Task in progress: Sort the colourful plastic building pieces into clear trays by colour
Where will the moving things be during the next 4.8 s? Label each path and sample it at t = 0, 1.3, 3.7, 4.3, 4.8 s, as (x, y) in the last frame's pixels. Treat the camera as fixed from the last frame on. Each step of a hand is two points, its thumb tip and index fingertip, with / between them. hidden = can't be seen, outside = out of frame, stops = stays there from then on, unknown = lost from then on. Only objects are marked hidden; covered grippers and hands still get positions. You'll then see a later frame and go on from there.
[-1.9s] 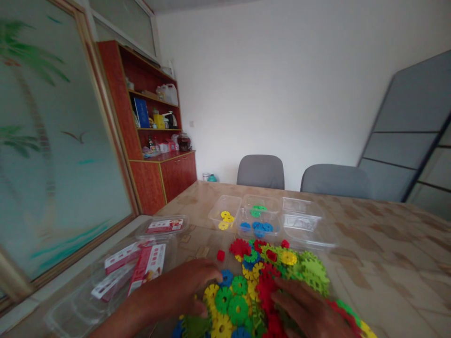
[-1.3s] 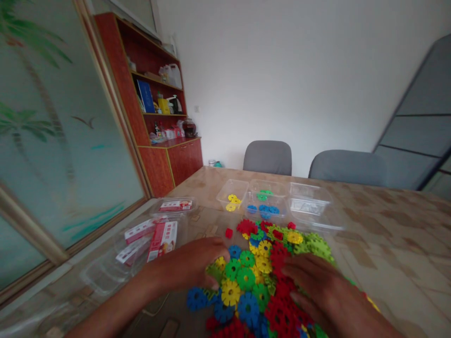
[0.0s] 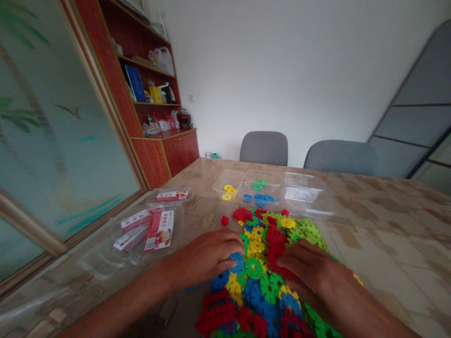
blue snowflake discs: hidden hidden (366, 282) (357, 311) (337, 264)
left hand: (242, 266)/(247, 262) outside outside unknown
right hand: (284, 279)/(276, 276) outside (358, 291)/(356, 295) (365, 319)/(366, 314) (331, 264)/(338, 267)

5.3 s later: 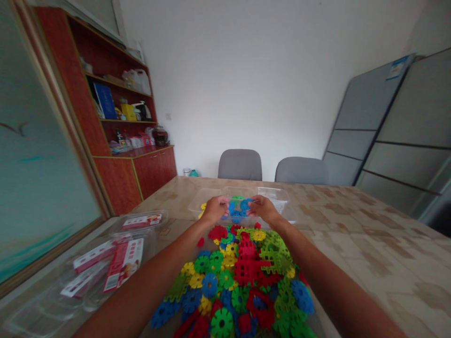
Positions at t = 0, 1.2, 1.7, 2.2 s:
blue snowflake discs: (246, 206) (236, 209) stops
green snowflake discs: outside outside (308, 333) outside
left hand: (234, 200)/(233, 200) (235, 312)/(246, 303) outside outside
right hand: (245, 201)/(244, 202) (287, 293)/(283, 292) outside/(298, 323) (312, 328)/(314, 335)

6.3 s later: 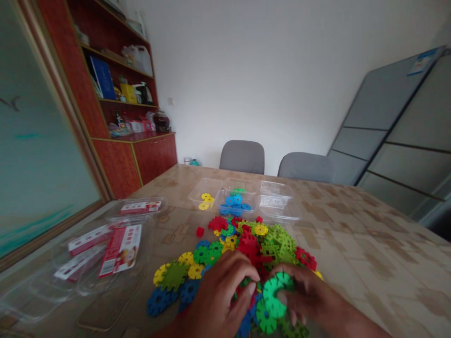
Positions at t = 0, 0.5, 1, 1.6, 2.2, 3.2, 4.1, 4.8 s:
green snowflake discs: (278, 292) (259, 196) (244, 190) stops
yellow snowflake discs: hidden hidden hidden hidden hidden (217, 280) (208, 283) (204, 277)
left hand: (252, 287)/(260, 285) (257, 304)/(261, 300) (263, 306)/(263, 304) (199, 283)/(204, 268) (201, 306)/(220, 271) (221, 261)/(218, 263) (205, 280)/(212, 277) (198, 291)/(210, 270)
right hand: (274, 295)/(273, 292) (255, 191)/(254, 191) (251, 188)/(250, 191) (247, 316)/(234, 293) (234, 320)/(226, 292) (242, 306)/(245, 303) (242, 280)/(245, 287) (238, 301)/(236, 289)

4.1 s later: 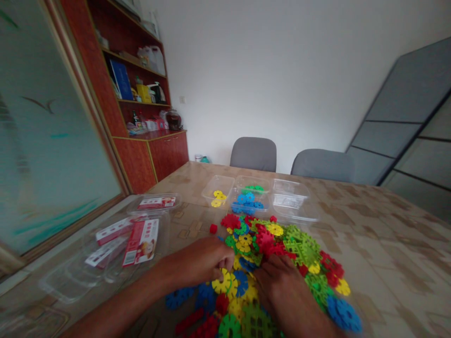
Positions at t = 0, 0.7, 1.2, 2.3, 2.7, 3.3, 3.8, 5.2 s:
yellow snowflake discs: (224, 281) (220, 274) (228, 290) (243, 278) (238, 310) (236, 303) (245, 279) (214, 182)
left hand: (220, 277)/(227, 274) (214, 287)/(225, 267) (229, 296)/(233, 292) (235, 279)/(243, 269) (232, 317)/(248, 307) (229, 311)/(244, 298) (235, 282)/(242, 269) (217, 177)/(215, 175)
right hand: (257, 280)/(261, 287) (254, 301)/(251, 289) (251, 301)/(248, 291) (256, 286)/(247, 283) (251, 306)/(246, 285) (252, 318)/(250, 300) (248, 270)/(253, 284) (264, 255)/(265, 232)

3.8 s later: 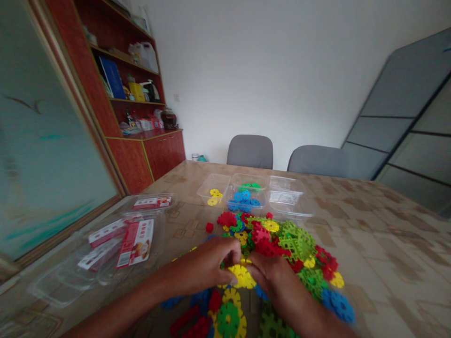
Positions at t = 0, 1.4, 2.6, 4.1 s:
yellow snowflake discs: (240, 276) (209, 181) (215, 194) (215, 194)
left hand: (230, 280)/(237, 266) (212, 175)/(210, 173) unknown
right hand: (243, 267)/(249, 280) (260, 252)/(261, 229) (289, 235)/(287, 226) (279, 264)/(275, 262)

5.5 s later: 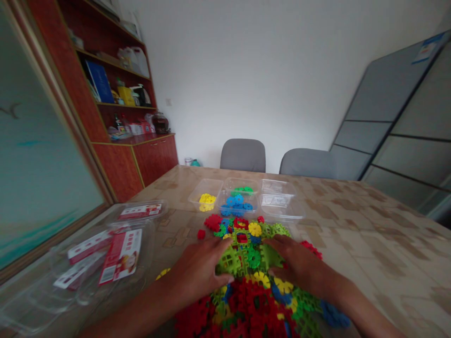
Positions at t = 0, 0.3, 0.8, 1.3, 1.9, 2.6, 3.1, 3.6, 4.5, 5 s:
lime green solid toothed square: (271, 256) (272, 252) (261, 255) (231, 264) (236, 263) (245, 263) (247, 262) (250, 261) (270, 178) (261, 187)
lime green lattice square: (228, 261) (230, 259) (234, 261) (219, 259) (231, 260) (237, 261) (240, 260) hidden hidden hidden
left hand: (227, 279)/(233, 242) (229, 276)/(236, 240) (224, 285)/(237, 237) (213, 276)/(229, 239) (231, 286)/(242, 236) (235, 280)/(242, 232) (235, 277)/(243, 235) (235, 251)/(238, 227) (226, 237)/(236, 232) (225, 236)/(235, 232)
right hand: (273, 270)/(262, 244) (271, 265)/(264, 238) (261, 268)/(253, 240) (235, 280)/(227, 248) (245, 279)/(235, 245) (251, 286)/(238, 244) (254, 283)/(240, 244) (253, 279)/(242, 245) (274, 183)/(274, 179) unknown

